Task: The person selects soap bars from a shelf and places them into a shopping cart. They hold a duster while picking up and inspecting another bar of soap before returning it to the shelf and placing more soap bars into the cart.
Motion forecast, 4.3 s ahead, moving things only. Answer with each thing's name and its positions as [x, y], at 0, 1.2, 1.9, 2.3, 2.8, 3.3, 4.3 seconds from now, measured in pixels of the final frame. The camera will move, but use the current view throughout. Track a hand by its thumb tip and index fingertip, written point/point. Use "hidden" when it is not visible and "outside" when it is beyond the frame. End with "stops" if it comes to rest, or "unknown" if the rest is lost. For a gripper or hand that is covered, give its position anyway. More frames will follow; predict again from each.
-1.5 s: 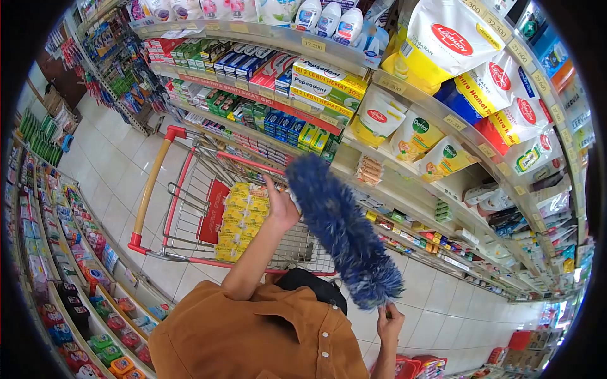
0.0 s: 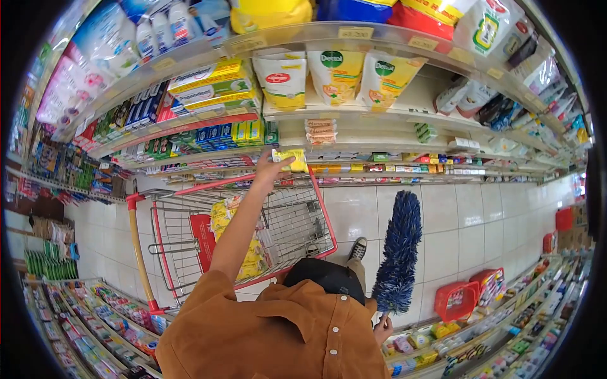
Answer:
blue fluffy duster: [399, 254] [387, 274] [385, 270] [385, 275] [385, 272] [380, 261] [380, 263]
yellow wrapped soap bar: [291, 159] hidden hidden [293, 116] stops
left hand: [294, 159]/[285, 156] [295, 111]/[288, 103] [293, 113]/[287, 108] [292, 114]/[286, 107] [286, 122]/[279, 110] [296, 147]/[293, 139] [297, 161]/[294, 154]
right hand: [386, 314]/[380, 318] [368, 331]/[365, 333] [368, 328]/[368, 328] [367, 331]/[368, 330] [368, 332]/[369, 331] [374, 318]/[371, 318] [369, 324]/[370, 321]

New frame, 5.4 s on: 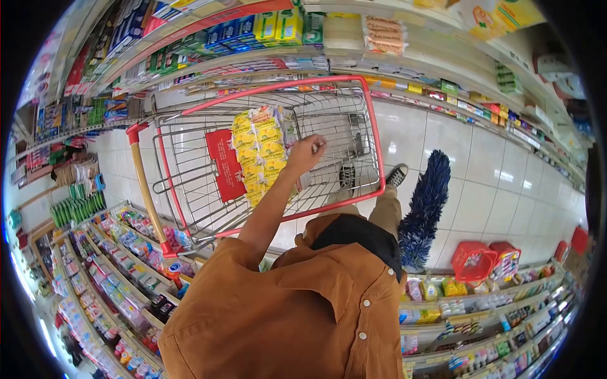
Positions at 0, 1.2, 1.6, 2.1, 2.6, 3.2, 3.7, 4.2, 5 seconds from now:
blue fluffy duster: [425, 212] [436, 195] [537, 188] [569, 211] [573, 238] [565, 251] [536, 176] [424, 142] [394, 151]
yellow wrapped soap bar: hidden [292, 145] [376, 181] [412, 196] [413, 209] [433, 183] [371, 142] [309, 106] [282, 127]
left hand: [325, 147]/[324, 143] [292, 136]/[293, 132] [374, 164]/[378, 167] [419, 181]/[417, 169] [426, 182]/[420, 181] [434, 151]/[434, 147] [339, 122]/[382, 123] [228, 111]/[314, 82] [210, 125]/[280, 88]
right hand: [400, 273]/[401, 268] [406, 267]/[406, 272] [433, 229]/[430, 232] [433, 200]/[433, 192] [440, 209]/[441, 205] [426, 216]/[431, 211] [432, 236]/[437, 232] [429, 257]/[427, 260] [445, 259]/[452, 248]

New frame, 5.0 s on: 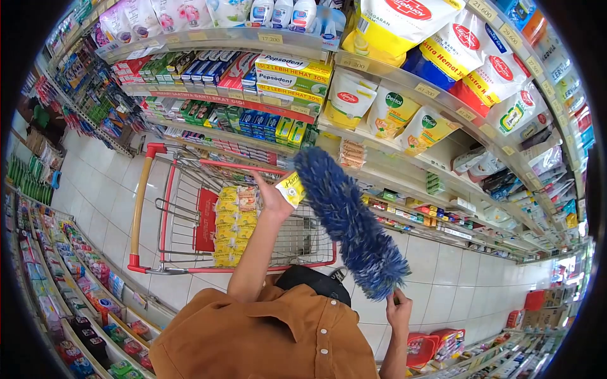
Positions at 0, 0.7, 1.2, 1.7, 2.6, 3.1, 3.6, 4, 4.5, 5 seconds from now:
blue fluffy duster: [349, 224] [332, 231] [331, 233] [328, 233] [343, 232] [366, 227] [340, 234] [345, 233] stops
yellow wrapped soap bar: [292, 189] hidden hidden hidden [287, 196] [309, 190] [303, 195] [298, 199] [294, 205] [293, 202]
left hand: [251, 170]/[296, 167] [251, 171]/[290, 163] [246, 172]/[290, 166] [248, 170]/[291, 166] [252, 170]/[296, 171] [302, 181]/[306, 173] [294, 178]/[321, 180] [284, 179]/[308, 180] [273, 177]/[306, 174] [267, 172]/[304, 174]
right hand: [389, 295]/[392, 288] [386, 296]/[391, 289] [388, 294]/[393, 286] [385, 295]/[390, 288] [387, 300]/[393, 294] [386, 295]/[390, 292] [378, 304]/[381, 300] [383, 302]/[389, 297] [387, 302]/[393, 296] [390, 302]/[396, 296]

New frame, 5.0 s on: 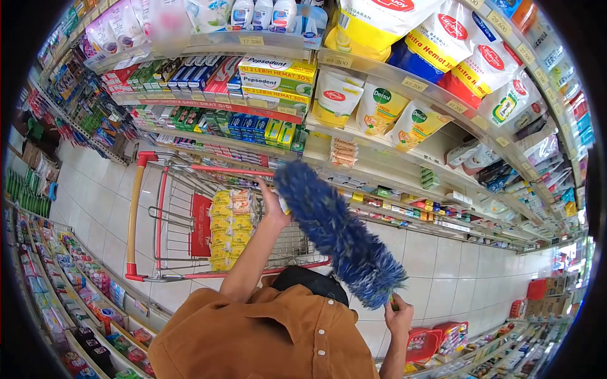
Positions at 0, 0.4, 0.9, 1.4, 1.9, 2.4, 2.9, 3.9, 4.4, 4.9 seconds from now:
blue fluffy duster: [339, 235] [350, 235] [374, 256] [377, 287] [367, 299] [365, 303] [363, 304] [365, 293] [362, 288] [373, 276]
yellow wrapped soap bar: [284, 205] [293, 198] [320, 222] [322, 170] [318, 138] stops
yellow wrapped soap bar: hidden hidden hidden hidden hidden hidden hidden hidden [243, 220] [270, 227]
left hand: [255, 175]/[294, 176] [260, 179]/[300, 179] [301, 197]/[323, 216] [323, 162]/[321, 164] [319, 144]/[314, 125] [323, 137]/[321, 124] [321, 131]/[319, 121] [293, 191]/[295, 184] [246, 227]/[248, 211] [274, 216]/[275, 221]
right hand: [387, 301]/[393, 294] [388, 302]/[394, 297] [373, 318]/[368, 323] [358, 335]/[351, 339] [351, 346]/[344, 350] [346, 349]/[341, 351] [343, 350]/[342, 352] [349, 345]/[349, 346] [357, 340]/[357, 341] [369, 327]/[369, 327]

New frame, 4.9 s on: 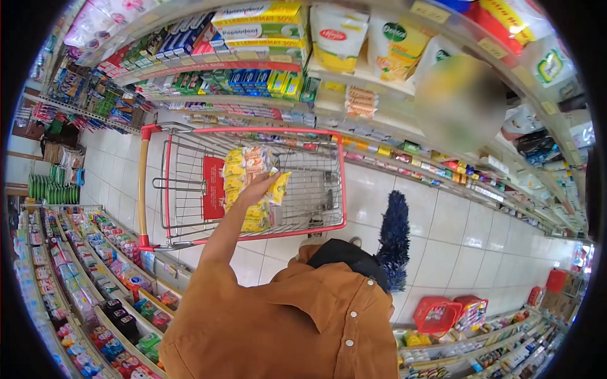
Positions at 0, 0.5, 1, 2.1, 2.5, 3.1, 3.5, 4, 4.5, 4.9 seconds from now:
blue fluffy duster: [394, 242] [412, 245] [426, 253] [436, 236] [425, 245] [421, 254] [419, 256] [419, 254] [414, 253] [408, 267]
yellow wrapped soap bar: [277, 188] [376, 229] [399, 258] [401, 249] [394, 247] [370, 242] [366, 251] [369, 247] [364, 255] [370, 248]
left hand: [280, 176]/[283, 180] [388, 223]/[387, 214] [410, 241]/[409, 240] [390, 232]/[407, 232] [362, 232]/[397, 218] [328, 232]/[373, 211] [325, 239]/[370, 211] [322, 237]/[367, 209] [324, 240]/[370, 216] [317, 242]/[362, 217]
right hand: [383, 299]/[383, 299] [404, 300]/[403, 300] [415, 304]/[411, 306] [438, 302]/[438, 303] [452, 308]/[454, 304] [456, 311]/[461, 304] stops

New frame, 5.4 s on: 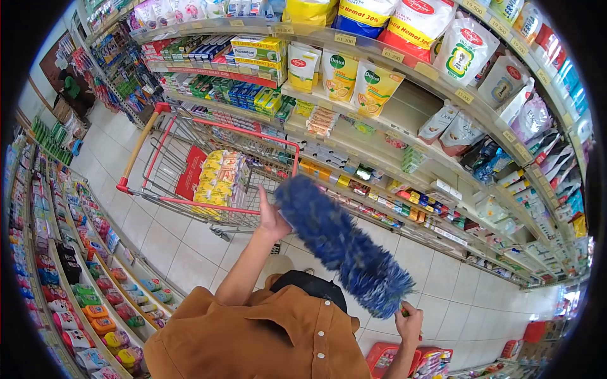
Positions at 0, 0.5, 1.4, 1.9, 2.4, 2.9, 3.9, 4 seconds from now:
yellow wrapped soap bar: [304, 206] [312, 202] [284, 202] [288, 202] [276, 204] [276, 201] [291, 121] [293, 114]
left hand: [260, 184]/[303, 189] [303, 198]/[304, 192] [277, 181]/[302, 181] [279, 181]/[301, 179] [251, 185]/[290, 176] [248, 184]/[291, 177] [288, 126]/[285, 120] [290, 117]/[287, 110]
right hand: [395, 309]/[401, 304] [390, 311]/[394, 308] [382, 309]/[388, 305] [384, 307]/[390, 304] [384, 309]/[390, 304] [384, 309]/[390, 304] [329, 303]/[324, 307] [322, 306]/[318, 310]

